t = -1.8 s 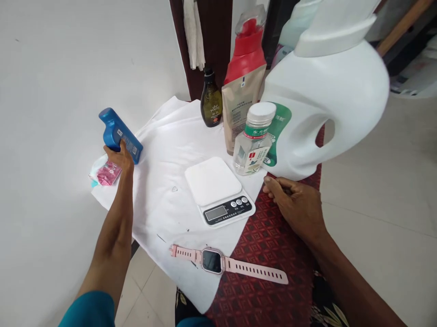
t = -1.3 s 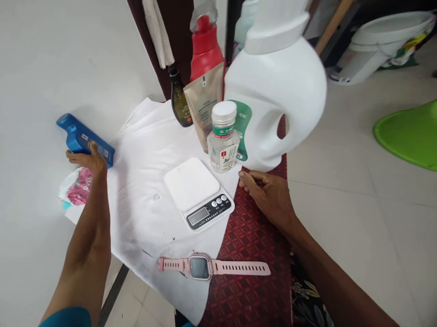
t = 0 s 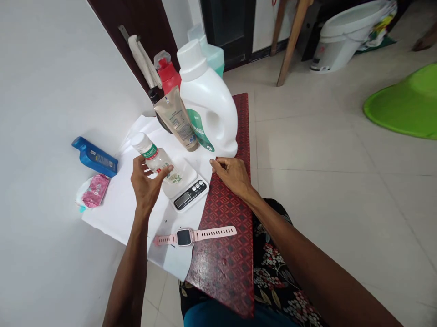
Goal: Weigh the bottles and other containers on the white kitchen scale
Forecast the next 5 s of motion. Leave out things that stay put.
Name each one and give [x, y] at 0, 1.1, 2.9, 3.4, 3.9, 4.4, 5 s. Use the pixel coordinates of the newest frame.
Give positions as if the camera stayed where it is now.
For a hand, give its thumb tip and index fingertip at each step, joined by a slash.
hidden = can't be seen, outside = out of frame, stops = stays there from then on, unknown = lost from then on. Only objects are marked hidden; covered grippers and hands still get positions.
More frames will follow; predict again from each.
small clear bottle with white cap: [157, 162] [158, 165] [95, 172] stops
dark green pump bottle: [159, 107] [159, 107] hidden [145, 141] [160, 163] [161, 164] [155, 162]
left hand: [171, 165]/[149, 161] [169, 174]/[153, 169] unknown

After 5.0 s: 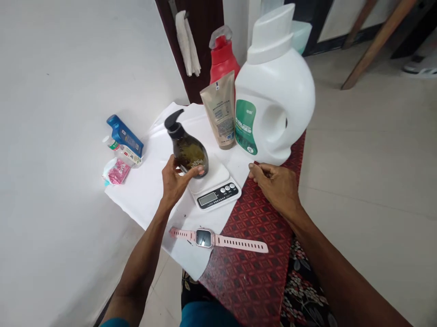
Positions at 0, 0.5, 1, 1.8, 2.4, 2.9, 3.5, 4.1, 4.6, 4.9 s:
dark green pump bottle: [188, 152] [137, 141] [136, 139] stops
beige squeeze tube: [221, 111] [221, 111] [221, 111] [196, 103] [185, 134] [186, 136] [115, 164] [106, 158] [111, 157] [111, 157]
left hand: [199, 164]/[186, 158] [154, 138]/[147, 142] unknown
right hand: [248, 164]/[249, 179] [250, 163]/[251, 179] [254, 161]/[253, 178] [253, 161]/[253, 178] [251, 164]/[251, 179] [252, 164]/[250, 178] [247, 167]/[248, 179] [248, 164]/[248, 178] [252, 163]/[252, 179] [254, 161]/[259, 177]

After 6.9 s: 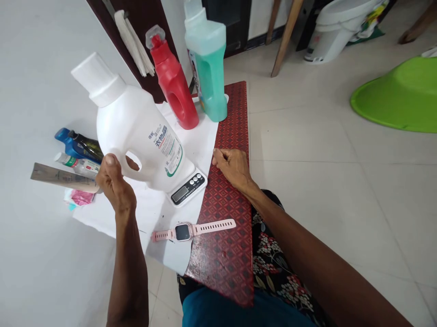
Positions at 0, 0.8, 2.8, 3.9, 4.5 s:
large white detergent jug: [138, 132] [138, 134] [67, 185] stops
red detergent jug: [175, 84] [175, 84] [178, 79] [113, 110] [136, 145]
left hand: [105, 154]/[132, 169] [122, 158]/[128, 163] [190, 80]/[186, 99] [74, 105]/[94, 150] [113, 154]/[124, 177]

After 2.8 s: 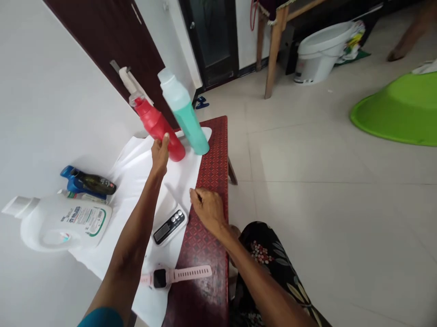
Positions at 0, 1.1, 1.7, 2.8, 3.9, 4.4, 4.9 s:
red detergent jug: [158, 127] [97, 162] [121, 185] [124, 182] hidden [96, 185] [96, 185]
translucent jug of green detergent: [184, 114] [184, 114] [184, 114] [184, 114] [184, 114] [182, 113] [173, 125]
left hand: [167, 129]/[166, 141] [49, 183]/[74, 202] [85, 209]/[103, 221] [109, 194]/[110, 207] unknown

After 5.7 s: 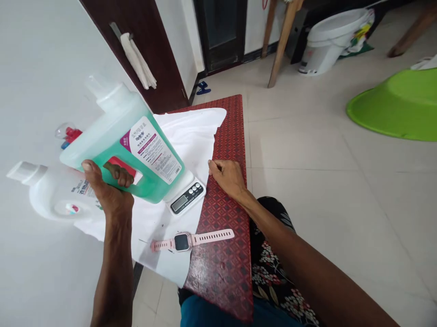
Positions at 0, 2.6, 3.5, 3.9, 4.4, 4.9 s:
translucent jug of green detergent: [131, 150] [103, 181] [87, 179] [77, 178] [131, 138] [144, 144]
left hand: [85, 155]/[109, 177] [91, 196]/[102, 205] [133, 230]/[128, 243] [131, 228]/[127, 244] stops
right hand: [209, 161]/[212, 177] [133, 292]/[133, 300] unknown

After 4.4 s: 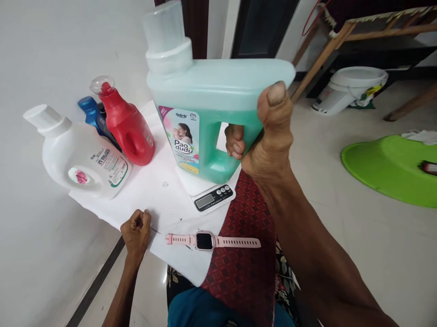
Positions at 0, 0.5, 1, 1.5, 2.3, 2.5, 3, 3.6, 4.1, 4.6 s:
red detergent jug: [128, 127] [128, 127] [128, 127] [128, 127] [128, 127] [128, 127] [128, 127] [98, 141] [130, 132] [170, 143]
translucent jug of green detergent: [208, 114] [203, 125] [202, 130] [197, 134] [265, 103] [262, 102] [253, 97] stops
left hand: [146, 212]/[140, 228] [146, 211]/[140, 228] [157, 170]/[153, 184] [161, 160]/[160, 172] [168, 163]/[168, 174] [168, 164]/[168, 173] [169, 166]/[170, 172] [169, 169]/[175, 173] [169, 169]/[173, 173] [168, 169]/[171, 173]
right hand: [269, 75]/[255, 131] [248, 97]/[230, 139] [252, 115]/[228, 139] [223, 129]/[222, 142] [287, 76]/[280, 105] unknown

